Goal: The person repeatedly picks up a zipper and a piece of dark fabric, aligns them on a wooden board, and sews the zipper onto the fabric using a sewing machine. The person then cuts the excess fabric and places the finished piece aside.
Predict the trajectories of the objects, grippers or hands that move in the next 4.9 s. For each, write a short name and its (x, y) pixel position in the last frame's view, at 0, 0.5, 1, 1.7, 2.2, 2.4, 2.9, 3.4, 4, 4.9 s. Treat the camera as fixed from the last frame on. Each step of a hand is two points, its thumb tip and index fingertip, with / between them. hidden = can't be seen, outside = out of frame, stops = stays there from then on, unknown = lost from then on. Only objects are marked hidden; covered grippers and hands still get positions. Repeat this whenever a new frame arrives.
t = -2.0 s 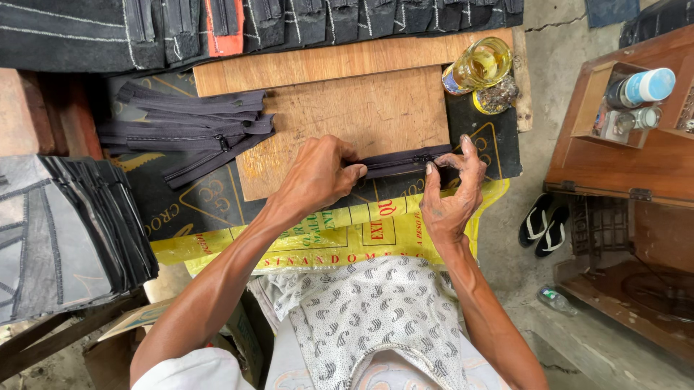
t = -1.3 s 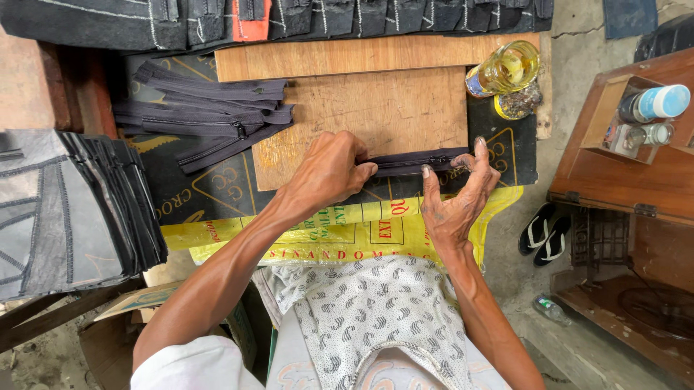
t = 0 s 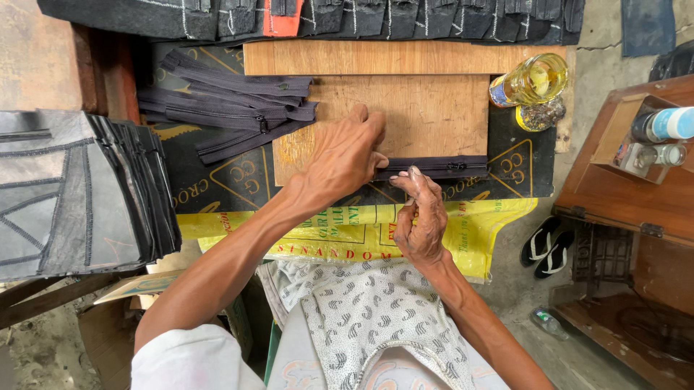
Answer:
left hand: (381, 156)/(370, 140) (387, 161)/(395, 137) (405, 162)/(451, 159) (416, 170)/(456, 163) (417, 168)/(447, 166) (417, 169)/(447, 167) (415, 166)/(453, 163) (421, 163)/(453, 162) (417, 158)/(466, 147) (389, 160)/(458, 124)
right hand: (414, 201)/(416, 170) (411, 207)/(409, 181) (471, 209)/(476, 180) (501, 202)/(524, 170) (553, 132)/(531, 96) (545, 129)/(522, 100) (578, 137)/(560, 100) (540, 195)/(549, 174) (459, 234)/(489, 176) (426, 241)/(426, 182)

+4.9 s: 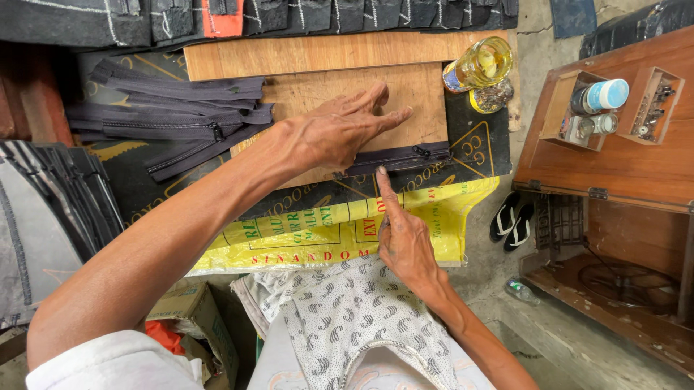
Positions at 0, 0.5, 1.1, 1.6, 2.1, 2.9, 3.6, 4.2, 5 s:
left hand: (347, 152)/(409, 109) (344, 156)/(401, 101) (351, 156)/(404, 102) (351, 154)/(404, 100) (353, 152)/(404, 102) (336, 150)/(394, 104) (336, 143)/(392, 100) (337, 151)/(393, 102) (334, 159)/(390, 106)
right hand: (393, 229)/(385, 169) (371, 240)/(356, 174) (369, 243)/(355, 174) (378, 228)/(356, 175) (406, 205)/(388, 187) (522, 123)/(496, 118) (458, 177)/(443, 152) (458, 189)/(442, 162) (523, 68)/(505, 83)

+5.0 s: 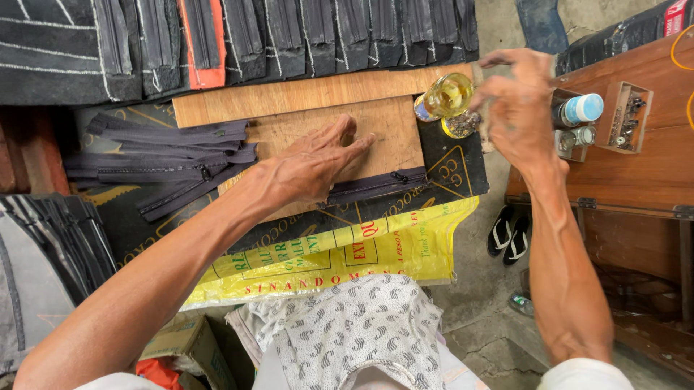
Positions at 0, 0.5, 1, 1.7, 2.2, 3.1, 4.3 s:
left hand: (321, 183)/(372, 132) (321, 177)/(373, 124) (327, 169)/(373, 125) (328, 167)/(372, 125) (330, 173)/(373, 125) (328, 178)/(376, 127) (320, 182)/(373, 133)
right hand: (492, 93)/(477, 107) (417, 231)/(428, 178) (394, 243)/(403, 183) (370, 257)/(362, 192) (364, 253)/(346, 194) (362, 249)/(336, 202) (498, 112)/(472, 110)

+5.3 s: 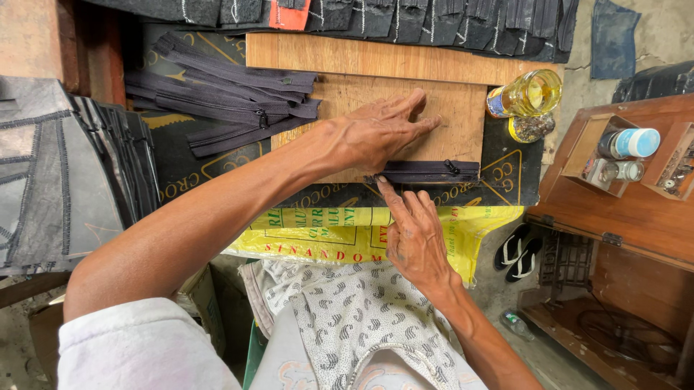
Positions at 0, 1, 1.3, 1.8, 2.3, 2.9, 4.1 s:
dark navy zipper: (423, 171) (420, 172) (426, 169) (428, 150) (429, 170) stops
left hand: (378, 156)/(438, 117) (366, 168)/(368, 156) (386, 170)/(392, 150) (392, 125)/(415, 87) (376, 170)/(381, 162) (376, 171)/(373, 166) (373, 174)/(411, 159)
right hand: (401, 225)/(384, 184) (474, 175)/(486, 134) (433, 179)/(438, 117) (438, 153)/(504, 95) (441, 173)/(494, 118) (444, 170)/(495, 120) (460, 170)/(511, 128)

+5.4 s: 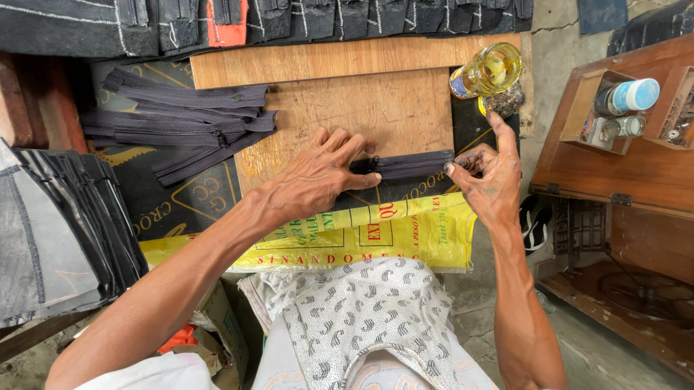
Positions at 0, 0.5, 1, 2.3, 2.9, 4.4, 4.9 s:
left hand: (335, 187)/(380, 180) (337, 186)/(380, 179) (338, 187)/(380, 179) (346, 185)/(389, 175) (343, 186)/(386, 178) (340, 180)/(384, 158) (347, 181)/(375, 139)
right hand: (449, 167)/(489, 114) (448, 166)/(485, 117) (460, 181)/(496, 150) (544, 130)/(566, 96) (513, 107)/(487, 83) (447, 226)/(454, 164) (421, 227)/(412, 170)

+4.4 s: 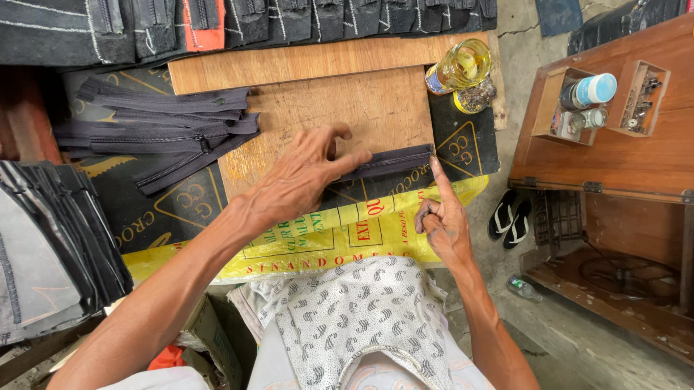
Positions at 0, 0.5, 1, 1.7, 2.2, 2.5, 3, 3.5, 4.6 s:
left hand: (326, 182)/(367, 158) (332, 182)/(357, 139) (327, 185)/(353, 138) (322, 187)/(353, 140) (324, 187)/(353, 141) (325, 186)/(351, 141) (328, 184)/(352, 139) (332, 183)/(352, 134) (319, 150)/(334, 113)
right hand: (433, 222)/(436, 161) (408, 224)/(396, 169) (430, 216)/(419, 166) (451, 215)/(435, 160) (452, 208)/(441, 169) (499, 155)/(481, 128) (517, 83)/(486, 84) (465, 176)/(460, 159) (353, 240)/(365, 179)

